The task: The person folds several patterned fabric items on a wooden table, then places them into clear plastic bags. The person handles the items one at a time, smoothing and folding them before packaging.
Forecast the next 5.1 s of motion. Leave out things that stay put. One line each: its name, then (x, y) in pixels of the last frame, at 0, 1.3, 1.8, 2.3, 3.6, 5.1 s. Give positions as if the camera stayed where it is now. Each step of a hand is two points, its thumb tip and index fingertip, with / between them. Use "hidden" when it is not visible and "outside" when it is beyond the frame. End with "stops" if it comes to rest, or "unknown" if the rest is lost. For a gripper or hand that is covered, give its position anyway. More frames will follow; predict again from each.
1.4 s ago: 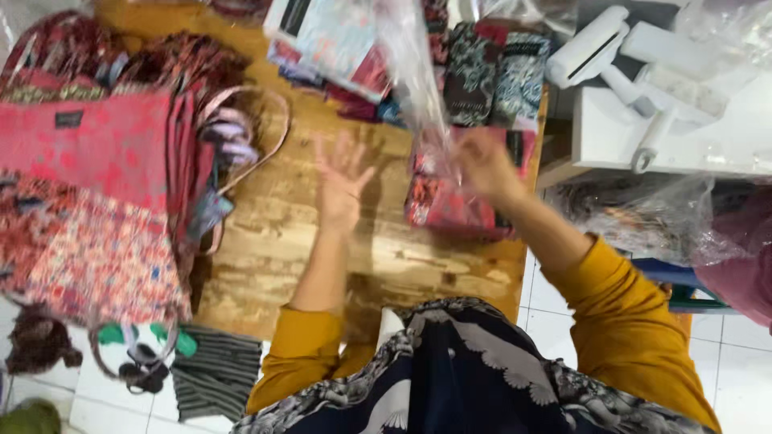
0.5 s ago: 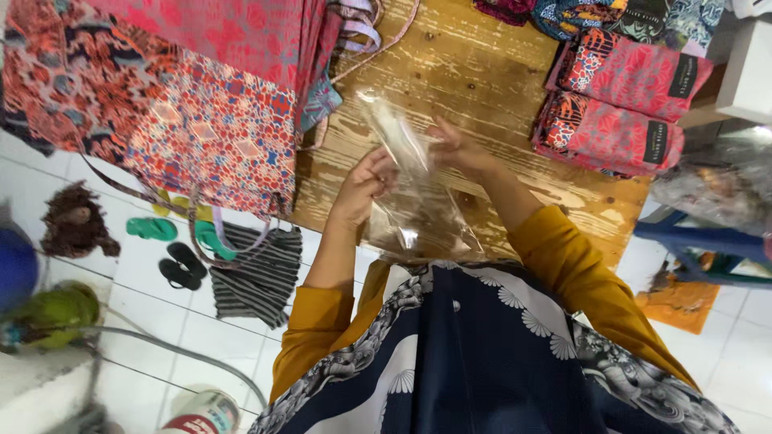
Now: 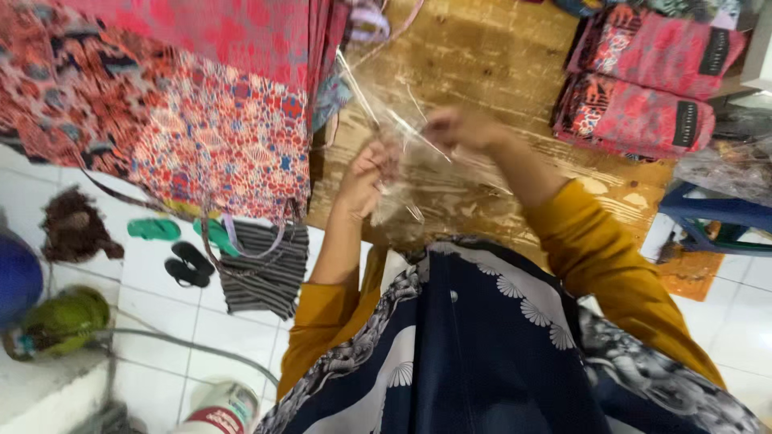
clear plastic bag: (404, 145) (442, 108) (428, 100) (459, 104) (447, 105) (467, 99)
folded pink patterned fabric: (633, 118) (633, 118) (633, 118) (642, 106) (637, 173) (625, 201)
left hand: (387, 171)/(385, 141) (448, 162)/(449, 161) (431, 153)/(430, 149) (553, 144)/(522, 118) (462, 196)/(461, 186) (464, 179)/(469, 150)
right hand: (433, 136)/(421, 127) (469, 176)/(466, 170) (474, 168)/(471, 162) (657, 111)/(675, 93) (631, 151)/(607, 143) (611, 171)/(585, 138)

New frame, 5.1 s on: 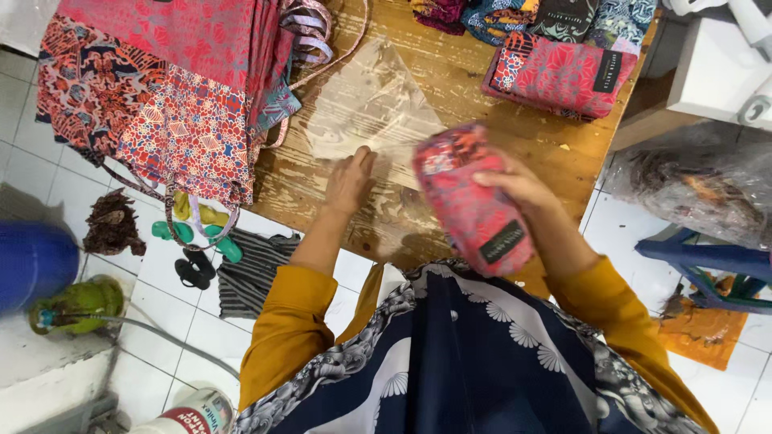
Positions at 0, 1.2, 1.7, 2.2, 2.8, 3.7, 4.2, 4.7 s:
clear plastic bag: (372, 111) (369, 106) (367, 118) (368, 113) (377, 109) (388, 112) (383, 105) (382, 111)
folded pink patterned fabric: (473, 201) (427, 190) (422, 191) (422, 190) (425, 170) (434, 140) (426, 122) (428, 105)
left hand: (372, 181)/(374, 155) (378, 193)/(401, 167) (383, 193)/(370, 187) (370, 171)/(365, 164) (384, 176)/(385, 173) (403, 185)/(403, 183) (455, 174)/(452, 135) (446, 159)/(451, 126)
right hand: (477, 178)/(466, 150) (420, 164)/(417, 161) (422, 166)/(420, 163) (425, 163)/(421, 157) (431, 147)/(431, 145) (459, 162)/(469, 146) (472, 147)/(484, 130) (462, 136)/(466, 128)

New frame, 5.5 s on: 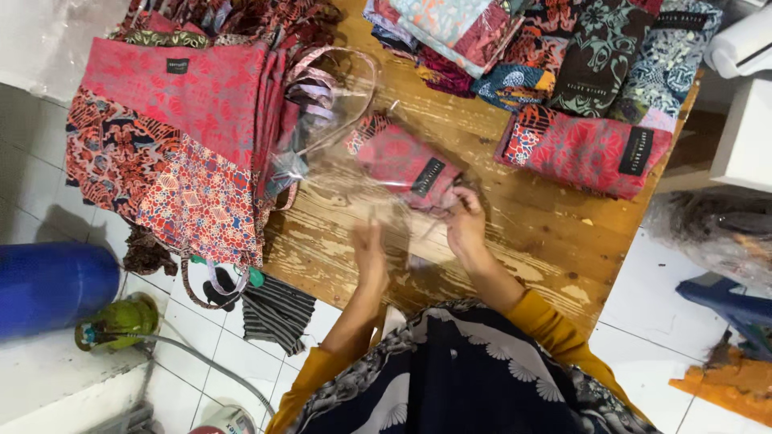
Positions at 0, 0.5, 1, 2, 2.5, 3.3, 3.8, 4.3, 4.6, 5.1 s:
clear plastic bag: (368, 163) (368, 149) (366, 149) (371, 169) (373, 173) (372, 190) (364, 193) (357, 196) (357, 196) (352, 199)
folded pink patterned fabric: (404, 163) (397, 156) (389, 144) (375, 147) stops
folded pink patterned fabric: (583, 152) (583, 152) (583, 152) (552, 146) (530, 175) (512, 213) (508, 262) (431, 259) (429, 257) (411, 262)
left hand: (379, 222)/(368, 215) (379, 186)/(382, 186) (379, 204)/(391, 202) (359, 234)/(376, 236) (360, 246)/(361, 246) (388, 255)/(385, 250) (375, 248)/(377, 243) (375, 240)/(369, 236) (367, 246)/(361, 247) (348, 268)/(341, 254)
right hand: (453, 204)/(456, 195) (433, 192)/(420, 195) (425, 184)/(411, 185) (596, 143)/(609, 133) (549, 199)/(568, 161) (534, 230)/(522, 202) (527, 268)/(513, 230) (442, 264)/(436, 226) (433, 258)/(425, 222) (412, 257)/(395, 227)

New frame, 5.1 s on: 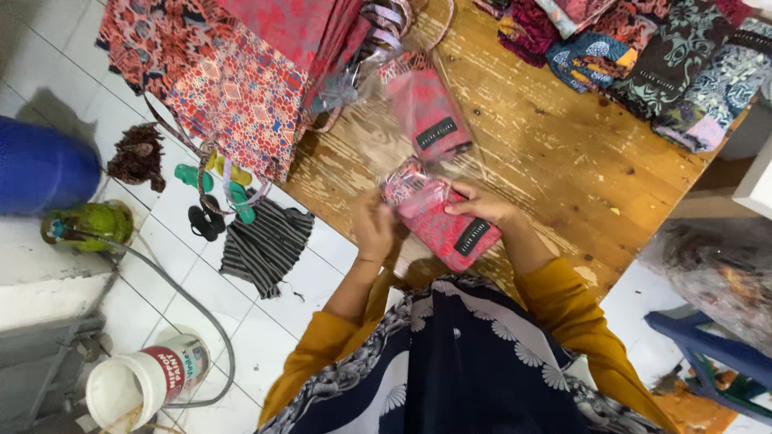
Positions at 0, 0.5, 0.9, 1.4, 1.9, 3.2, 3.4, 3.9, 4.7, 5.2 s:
clear plastic bag: (404, 133) (402, 130) (399, 130) (397, 128) (399, 118) (493, 179) (497, 194) (504, 183) (505, 161) (496, 148)
folded pink patterned fabric: (423, 106) (423, 106) (420, 101) (420, 105) (422, 101) (498, 210) (476, 224) (470, 209) (455, 163) (444, 148)
folded pink patterned fabric: (440, 215) (407, 185) (396, 172) (366, 131) (367, 115) (455, 168) (481, 166) (496, 151) (522, 133) (510, 124)
left hand: (382, 202)/(375, 188) (384, 189)/(392, 181) (387, 192)/(389, 189) (388, 194)/(387, 188) (385, 187)/(389, 195) (456, 244)/(438, 202) (435, 202)/(416, 160) (449, 191)/(443, 144) (501, 267)/(513, 224) (460, 220)/(459, 200)
right hand: (445, 208)/(434, 176) (429, 179)/(426, 172) (434, 188)/(434, 175) (400, 190)/(397, 185) (461, 144)/(466, 165) (554, 188)/(569, 171) (552, 221)/(556, 212) (567, 213)/(563, 203) (504, 266)/(501, 234) (497, 238)/(496, 206)

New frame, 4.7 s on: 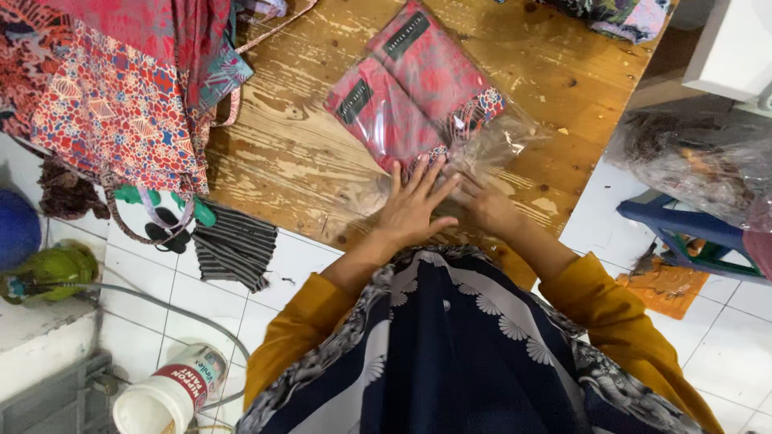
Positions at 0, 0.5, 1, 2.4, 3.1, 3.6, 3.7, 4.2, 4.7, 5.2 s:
clear plastic bag: (428, 106) (415, 95) (422, 109) (426, 110) (422, 111) (431, 110) (431, 109) (420, 108) stops
folded pink patterned fabric: (384, 121) (368, 108) (379, 113) (380, 112) (378, 113) (385, 110) (384, 108) (380, 107) (385, 108) (375, 110)
folded pink patterned fabric: (437, 70) (420, 63) (440, 80) (442, 80) (437, 82) (448, 83) (448, 82) (440, 77) stops
left hand: (451, 219)/(451, 172) (396, 184)/(391, 163) (436, 192)/(441, 194) (429, 198)/(436, 204) (440, 206)/(435, 200) (435, 201)/(442, 200) (435, 201)/(442, 200) (431, 203)/(436, 200) (433, 204)/(440, 207) (422, 204)/(428, 202)
right hand: (461, 214)/(448, 183) (445, 188)/(435, 156) (465, 211)/(456, 198) (445, 218)/(434, 207) (470, 217)/(463, 209) (446, 220)/(445, 215) (446, 220)/(444, 216) (471, 216)/(473, 213) (439, 226)/(430, 212) (468, 225)/(471, 223)

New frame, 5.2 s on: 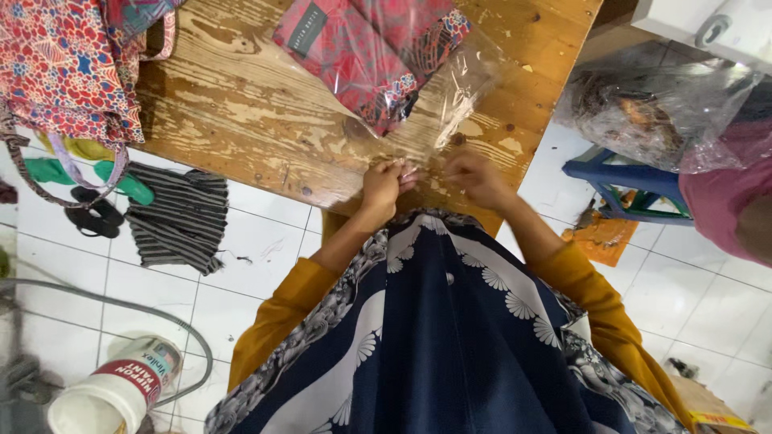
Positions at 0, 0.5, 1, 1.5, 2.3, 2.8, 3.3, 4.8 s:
clear plastic bag: (388, 63) (361, 72) (339, 80) (337, 68) (362, 102) (363, 110) (375, 112) (377, 110)
folded pink patterned fabric: (344, 63) (317, 74) (294, 83) (297, 71) (329, 114) (333, 123) (346, 129) (347, 125)
folded pink patterned fabric: (410, 29) (384, 52) (362, 51) (361, 36) (391, 87) (393, 94) (403, 94) (405, 93)
left hand: (399, 163)/(404, 162) (340, 188)/(336, 182) (341, 201)/(329, 190) (343, 197)/(340, 185) (346, 199)/(348, 191) (337, 184)/(341, 186) (358, 205)/(342, 192) (333, 179)/(333, 182)
right hand: (449, 178)/(452, 176) (627, 48)/(631, 40) (444, 147)/(428, 132) (459, 144)/(441, 129) (459, 140)/(458, 141) (452, 124)/(451, 125) (458, 116)/(461, 120) (461, 119)/(463, 120)

